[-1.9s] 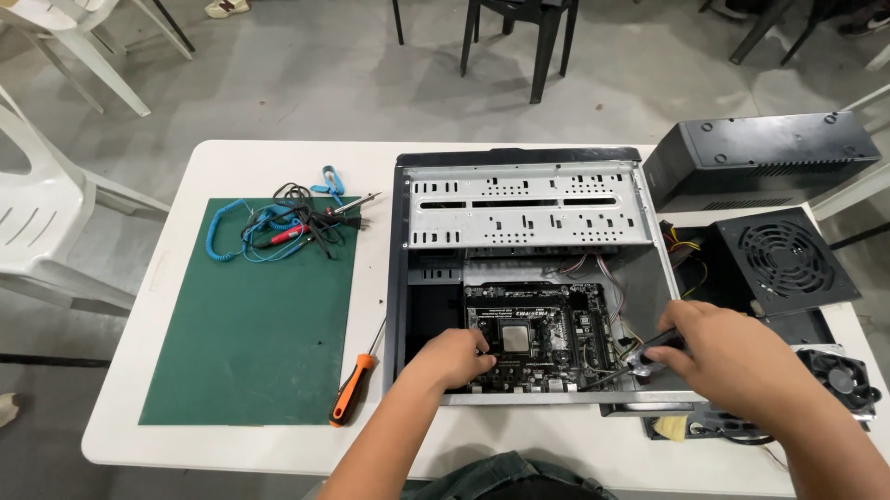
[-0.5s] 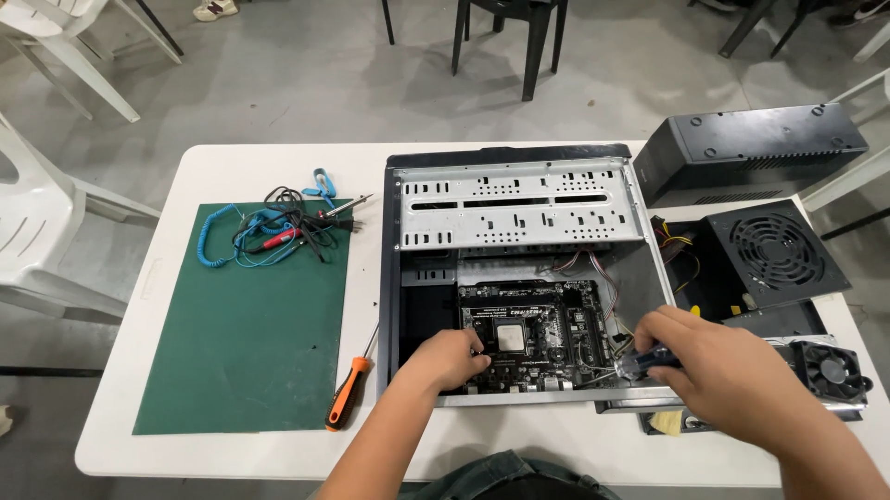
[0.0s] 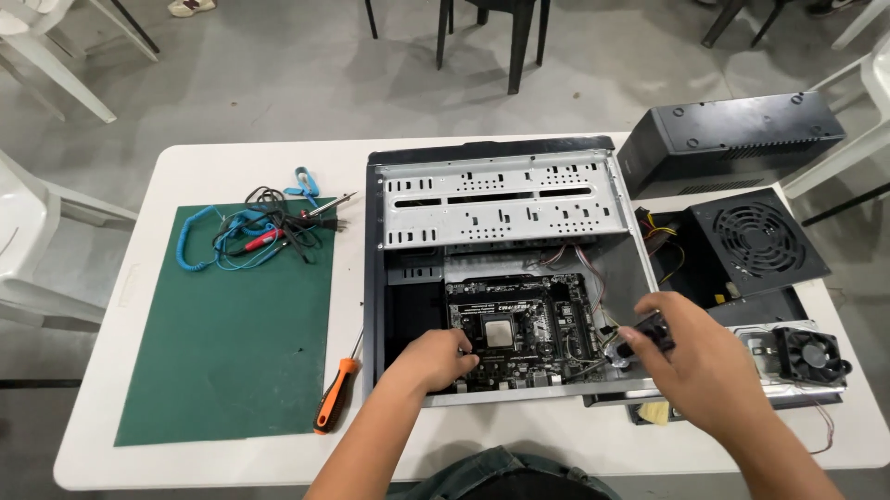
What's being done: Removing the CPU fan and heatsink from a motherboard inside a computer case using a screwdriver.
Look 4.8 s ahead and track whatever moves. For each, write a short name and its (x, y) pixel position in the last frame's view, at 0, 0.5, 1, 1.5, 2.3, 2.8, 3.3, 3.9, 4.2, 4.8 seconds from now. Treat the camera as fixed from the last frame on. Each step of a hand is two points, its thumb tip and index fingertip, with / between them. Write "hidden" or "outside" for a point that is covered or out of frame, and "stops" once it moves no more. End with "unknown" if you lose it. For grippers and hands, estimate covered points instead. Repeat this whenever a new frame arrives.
long screwdriver with clear dark handle: (620, 350) (680, 325) (390, 342) (286, 332) (316, 313) stops
bundle of thin connector wires: (581, 262) (581, 262) (583, 263) (594, 285) (633, 284) (641, 283) (633, 284) (621, 295) (581, 305) (581, 305)
left hand: (475, 359)/(466, 350) (518, 357)/(514, 346) (402, 357)/(419, 356) (299, 346)/(293, 351) (324, 328)/(313, 301) unknown
right hand: (630, 333)/(643, 316) (783, 346)/(791, 339) (582, 277)/(583, 261) (614, 291)/(607, 302) (641, 296)/(632, 284) (651, 292)/(639, 290) (649, 298)/(639, 293) (629, 313)/(632, 294) (729, 310)/(729, 300) (665, 378)/(671, 365)

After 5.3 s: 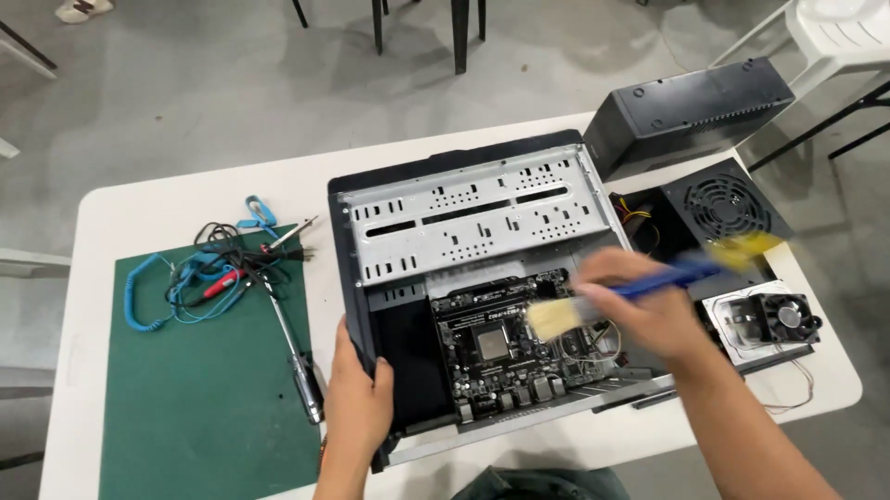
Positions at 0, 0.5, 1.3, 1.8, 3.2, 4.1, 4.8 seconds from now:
paintbrush with blue and yellow handle: (654, 282) (453, 296) (508, 309) (509, 324) (614, 310) (628, 421) (628, 421)
right hand: (586, 291)/(574, 287) (439, 315)/(434, 315) (496, 324)/(492, 326) (496, 335)/(496, 346) (576, 303)/(562, 302) (665, 379)/(654, 354) (750, 332)/(808, 306)

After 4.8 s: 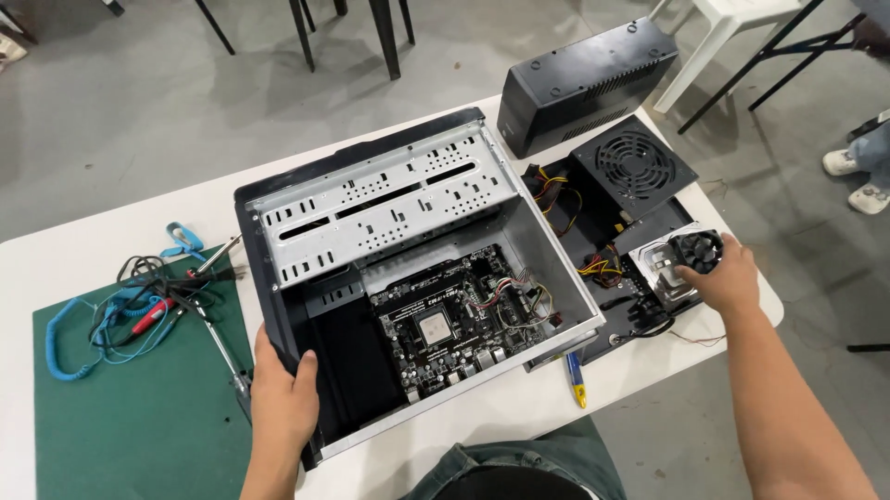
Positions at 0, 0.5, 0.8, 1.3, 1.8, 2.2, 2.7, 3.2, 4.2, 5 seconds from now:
long screwdriver with clear dark handle: (236, 375) (236, 375) (236, 375) (236, 375) (236, 375) (236, 375) (236, 375) (236, 375) (402, 443) (461, 302)
open computer case: (406, 278) (402, 277) (400, 277) (400, 277) (411, 259) (369, 186) (363, 179) stops
black CPU fan with heatsink: (694, 254) (708, 270) (678, 315) (433, 447) (355, 475) (402, 401) (400, 345) (401, 351) (426, 343) (438, 338)
left hand: (303, 353)/(267, 318) (299, 349)/(260, 319) (344, 350)/(320, 310) (441, 425)/(483, 410) (337, 472)/(391, 429) (388, 394)/(436, 374) (404, 348)/(417, 343) (373, 381)/(372, 367) (407, 458)/(396, 406) (454, 364)/(414, 316)
right hand: (678, 268)/(725, 235) (691, 282)/(729, 253) (667, 352)/(716, 274) (463, 491)/(454, 345) (470, 367)/(463, 345) (410, 260)/(414, 244) (405, 351)/(417, 291) (448, 357)/(390, 323) (446, 466)/(415, 442) (493, 285)/(504, 257)

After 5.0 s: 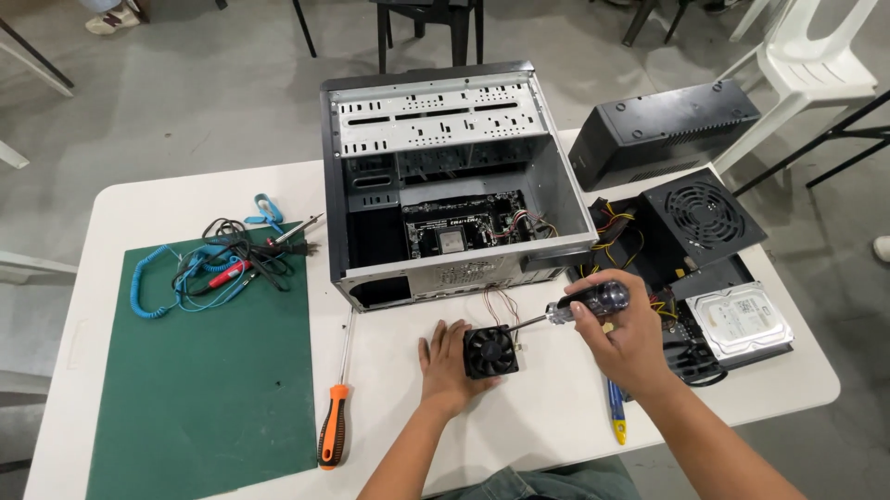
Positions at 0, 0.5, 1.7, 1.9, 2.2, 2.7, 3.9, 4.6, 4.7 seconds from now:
long screwdriver with clear dark handle: (559, 312) (549, 304) (538, 316) (539, 316) (534, 317) stops
black CPU fan with heatsink: (489, 351) (488, 354) (491, 361) (491, 360) (489, 360) (489, 361) (490, 367) stops
left hand: (501, 379)/(468, 326) (498, 380)/(462, 327) (498, 387)/(467, 335) (497, 387)/(467, 334) (495, 386)/(466, 335) (492, 390)/(463, 330) (518, 338)/(520, 329) (518, 343)/(512, 327) (514, 343)/(512, 329)
right hand: (576, 305)/(591, 281) (572, 298)/(585, 273) (531, 319)/(546, 284) (519, 290)/(554, 279) (525, 305)/(531, 283) (522, 283)/(546, 250) (506, 316)/(515, 279) (506, 309)/(514, 278) (507, 308)/(515, 276)

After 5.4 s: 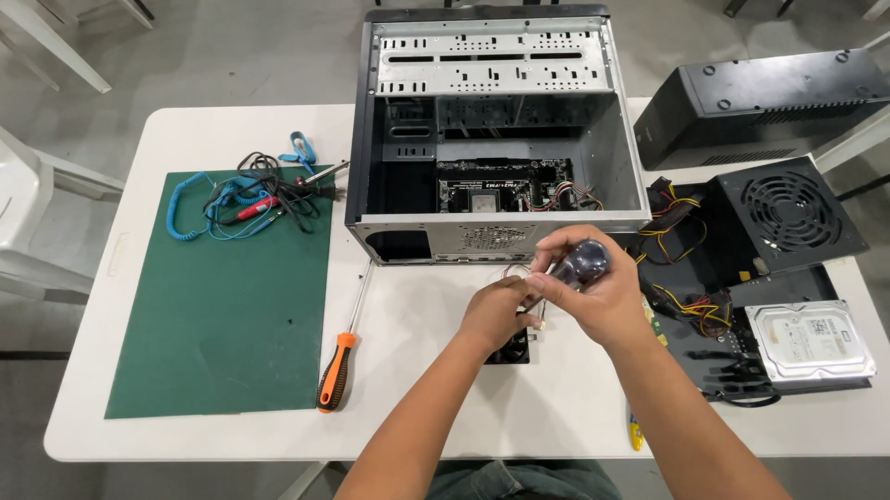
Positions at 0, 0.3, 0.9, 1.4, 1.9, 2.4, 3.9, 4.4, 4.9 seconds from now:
long screwdriver with clear dark handle: (560, 278) (562, 273) (579, 269) (544, 274) (509, 298) (510, 290) (489, 300) (492, 280) (501, 278)
small dark screw: hidden hidden (522, 304) (481, 301) (433, 298) stops
left hand: (534, 320)/(530, 306) (536, 318)/(533, 305) (519, 317)/(524, 302) (480, 339)/(469, 298) (504, 374)/(482, 314) (504, 373)/(483, 315) (492, 378)/(487, 315) (488, 312)/(483, 306) (499, 331)/(484, 306)
right hand: (526, 279)/(543, 247) (542, 255)/(547, 239) (586, 238)/(585, 226) (563, 239)/(562, 234) (497, 298)/(504, 284) (506, 259)/(512, 268) (500, 311)/(490, 289) (460, 293)/(470, 260) (479, 266)/(494, 244)

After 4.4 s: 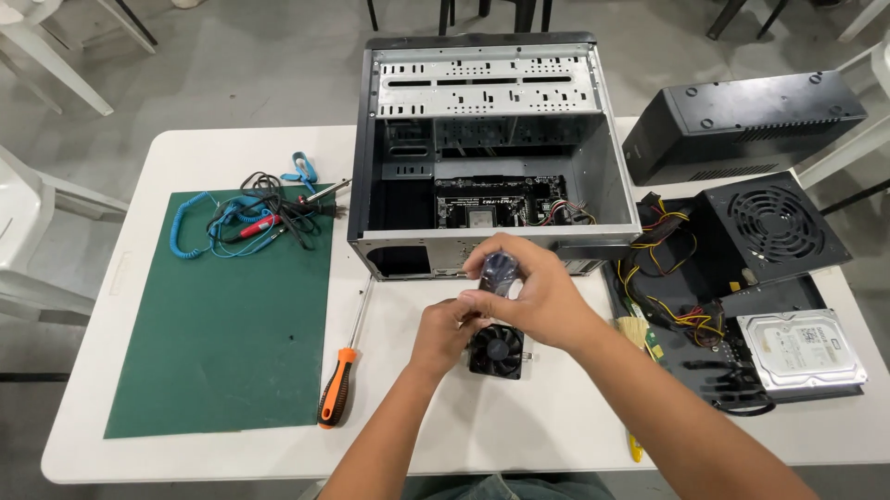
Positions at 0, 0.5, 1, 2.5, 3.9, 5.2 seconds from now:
long screwdriver with clear dark handle: (489, 289) (498, 286) (495, 291) (495, 280) (533, 325) (536, 338)
left hand: (485, 323)/(481, 318) (497, 341)/(482, 317) (496, 343)/(479, 310) (484, 330)/(482, 314) (450, 350)/(460, 306) (495, 381)/(484, 316)
right hand: (459, 301)/(468, 269) (477, 275)/(491, 254) (484, 298)/(500, 258) (468, 285)/(478, 259) (523, 289)/(524, 306) (525, 309)/(532, 329)

